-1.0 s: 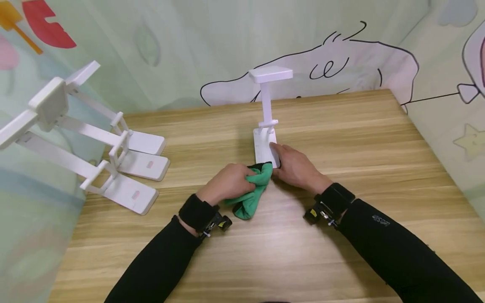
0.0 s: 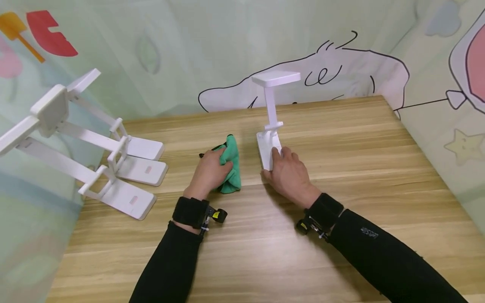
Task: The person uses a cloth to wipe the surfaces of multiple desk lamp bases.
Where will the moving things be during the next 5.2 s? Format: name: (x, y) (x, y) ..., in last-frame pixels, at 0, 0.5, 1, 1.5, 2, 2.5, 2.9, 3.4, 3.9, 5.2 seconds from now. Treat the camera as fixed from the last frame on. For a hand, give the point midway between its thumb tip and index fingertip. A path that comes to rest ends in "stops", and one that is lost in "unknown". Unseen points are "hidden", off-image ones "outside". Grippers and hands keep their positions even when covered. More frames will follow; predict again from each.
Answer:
white desk lamp with slim head: (273, 125) (283, 123) (298, 116) (314, 111) (336, 104) (341, 103) stops
green cleaning cloth: (231, 165) (231, 166) (230, 166) (230, 167) (230, 166) (231, 166) (231, 167) (230, 166) (230, 164) (253, 166)
left hand: (233, 154) (233, 156) (232, 156) (232, 156) (232, 157) (231, 157) (232, 157) (231, 157) (232, 154) (251, 158)
right hand: (275, 161) (286, 161) (300, 154) (313, 150) (329, 145) (332, 144) (333, 143) (332, 143) (322, 133) (271, 150)

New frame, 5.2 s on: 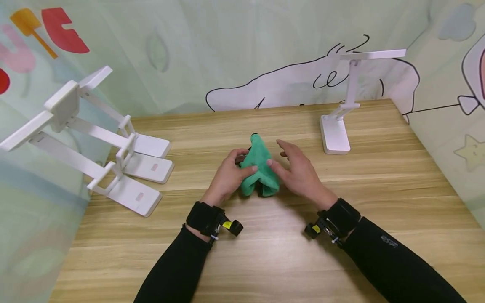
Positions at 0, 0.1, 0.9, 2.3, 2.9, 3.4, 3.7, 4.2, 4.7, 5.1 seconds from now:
green cleaning cloth: (259, 167) (260, 165) (263, 172) (285, 165) stops
white desk lamp with square head: (124, 122) (124, 122) (124, 122) (124, 122) (124, 122) (136, 119) (143, 117) (148, 117) (151, 116) (160, 116)
left hand: (258, 158) (259, 158) (268, 169) (180, 136) (178, 140) (186, 139) (192, 140) (196, 141) (197, 142) (203, 144)
right hand: (278, 151) (273, 153) (268, 167) (292, 158) stops

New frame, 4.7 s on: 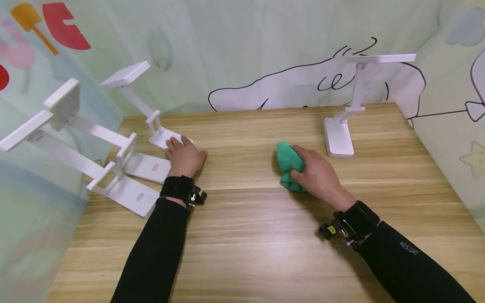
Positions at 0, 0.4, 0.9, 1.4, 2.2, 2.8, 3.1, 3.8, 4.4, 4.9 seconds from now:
green cleaning cloth: (289, 167) (290, 166) (291, 164) (292, 164) (292, 172) (298, 171) (300, 168) (294, 167) (272, 162) (273, 174)
white desk lamp with square head: (153, 116) (162, 116) (179, 115) (202, 119) (237, 128) (260, 135) (265, 136) stops
left hand: (199, 142) (205, 144) (215, 147) (228, 154) (253, 168) (268, 177) (272, 178) (260, 161) (266, 164) (266, 164)
right hand: (297, 158) (297, 157) (299, 156) (300, 156) (298, 167) (307, 167) (308, 163) (302, 159) (275, 156) (276, 173)

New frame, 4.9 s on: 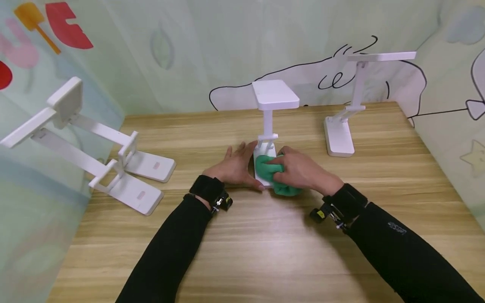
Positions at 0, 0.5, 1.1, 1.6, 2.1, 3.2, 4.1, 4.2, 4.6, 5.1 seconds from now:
green cleaning cloth: (274, 173) (275, 165) (281, 184) (274, 166) (281, 164) (273, 185) (288, 167) (282, 163) (292, 180) (286, 153)
left hand: (267, 163) (266, 153) (265, 147) stops
right hand: (277, 171) (279, 161) (280, 181) (274, 165) (280, 157) (273, 183) (288, 164) (284, 157) (289, 167) (281, 143)

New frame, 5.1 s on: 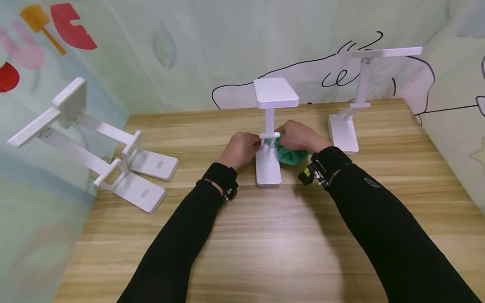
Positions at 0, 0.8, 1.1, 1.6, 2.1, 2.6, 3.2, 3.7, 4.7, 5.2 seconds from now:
green cleaning cloth: (289, 151) (302, 197) (300, 171) (296, 187) (271, 168) (289, 191) (266, 183) (305, 173) (280, 165) (288, 203)
right hand: (284, 142) (295, 183) (293, 159) (292, 180) (273, 162) (288, 189) (268, 177) (303, 163) (281, 154) (285, 199)

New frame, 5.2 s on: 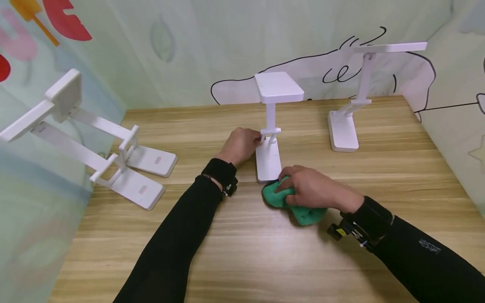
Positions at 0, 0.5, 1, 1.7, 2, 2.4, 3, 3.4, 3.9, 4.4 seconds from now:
green cleaning cloth: (288, 200) (290, 175) (270, 170) (238, 152) (250, 151) (262, 152) (264, 153) (251, 147) (254, 179) (263, 201)
left hand: (267, 142) (263, 133) (278, 153) (243, 142) (258, 146) (265, 155) (266, 155) (257, 149) (260, 177) (270, 195)
right hand: (285, 196) (290, 160) (277, 155) (276, 172) (277, 172) (276, 172) (278, 171) stops

